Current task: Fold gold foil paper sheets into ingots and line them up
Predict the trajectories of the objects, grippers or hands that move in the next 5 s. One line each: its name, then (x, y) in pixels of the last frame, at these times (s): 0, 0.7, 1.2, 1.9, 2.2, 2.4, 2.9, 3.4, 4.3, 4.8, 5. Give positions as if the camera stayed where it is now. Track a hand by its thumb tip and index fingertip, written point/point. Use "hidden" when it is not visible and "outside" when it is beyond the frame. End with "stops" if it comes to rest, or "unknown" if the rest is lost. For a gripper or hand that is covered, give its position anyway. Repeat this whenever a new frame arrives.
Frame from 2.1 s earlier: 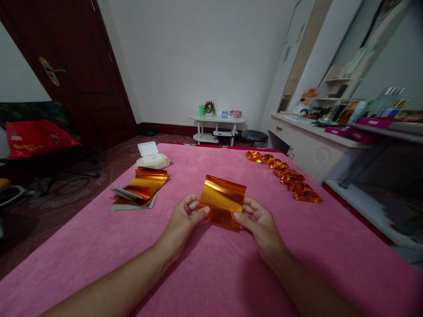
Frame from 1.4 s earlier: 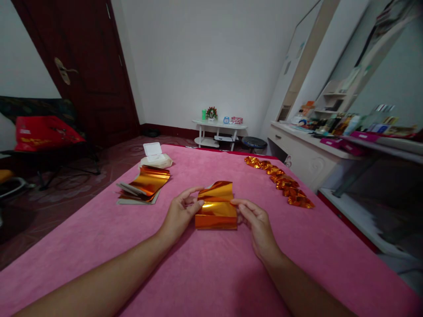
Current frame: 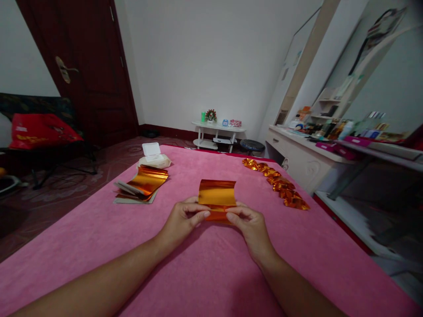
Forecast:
gold foil paper sheet: (217, 202) (219, 201) (219, 202) (218, 207) (219, 208) (219, 206) (218, 213) (215, 221) (216, 223) (215, 229) (215, 227)
left hand: (211, 212)/(214, 213) (208, 207)/(211, 210) (208, 210)/(207, 200) (209, 212)/(209, 208) (208, 211)/(209, 210) (208, 211)/(208, 207) (207, 209)/(209, 210) (207, 211)/(208, 215) (212, 215)/(214, 218) (214, 223)/(216, 226) (213, 220)/(215, 226)
right hand: (228, 213)/(225, 213) (234, 210)/(236, 207) (234, 209)/(236, 200) (235, 210)/(238, 201) (234, 210)/(236, 201) (234, 210)/(236, 206) (233, 211)/(235, 209) (224, 218)/(221, 217) (224, 218)/(222, 223) (219, 222)/(219, 227) (221, 220)/(222, 220)

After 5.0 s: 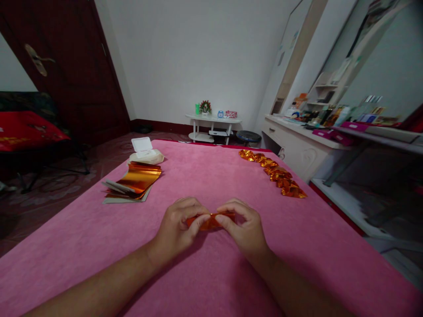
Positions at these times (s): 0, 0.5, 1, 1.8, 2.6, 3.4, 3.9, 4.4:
gold foil paper sheet: (211, 222) (214, 219) (211, 224) (215, 226) (212, 226) (212, 226) (212, 231) (212, 226)
left hand: (208, 216)/(211, 221) (207, 212)/(209, 220) (208, 216)/(210, 222) (214, 223)/(215, 221) (209, 218)/(213, 221) (208, 217)/(210, 223) (211, 221)/(213, 227) (207, 214)/(209, 220)
right hand: (217, 215)/(218, 214) (227, 207)/(225, 210) (219, 216)/(216, 218) (222, 219)/(221, 227) (224, 219)/(222, 227) (218, 218)/(219, 223) (211, 225)/(216, 231) (216, 220)/(220, 227)

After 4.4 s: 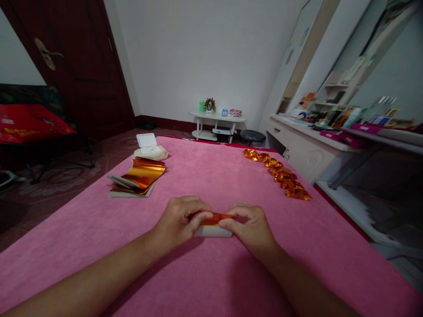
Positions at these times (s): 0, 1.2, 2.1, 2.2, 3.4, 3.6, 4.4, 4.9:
gold foil paper sheet: (215, 224) (214, 220) (216, 218) (215, 219) (216, 215) (219, 215) (223, 210) (218, 211)
left hand: (211, 212)/(213, 218) (216, 220)/(219, 209) (205, 207)/(210, 205) (207, 210)/(209, 212) (207, 204)/(208, 213) (210, 208)/(211, 213) (191, 190)/(192, 189) (207, 201)/(209, 207)
right hand: (220, 218)/(224, 225) (218, 220)/(220, 229) (224, 213)/(228, 225) (223, 215)/(228, 227) (238, 202)/(236, 199) (231, 207)/(229, 215) (239, 203)/(240, 212) (231, 210)/(232, 201)

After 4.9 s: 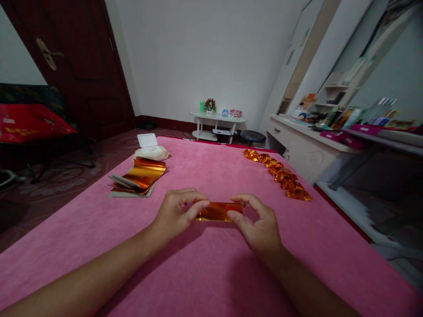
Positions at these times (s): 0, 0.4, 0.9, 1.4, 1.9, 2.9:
gold foil paper sheet: (219, 211) (218, 210) (221, 216) (215, 228) (214, 213) (220, 215)
left hand: (208, 201)/(210, 207) (207, 200)/(207, 207) (212, 210)/(214, 215) (215, 221)/(217, 226) (206, 206)/(207, 210) (213, 213)/(204, 221)
right hand: (231, 210)/(233, 201) (238, 205)/(237, 210) (238, 206)/(237, 215) (225, 220)/(223, 227) (235, 207)/(234, 204) (231, 212)/(233, 220)

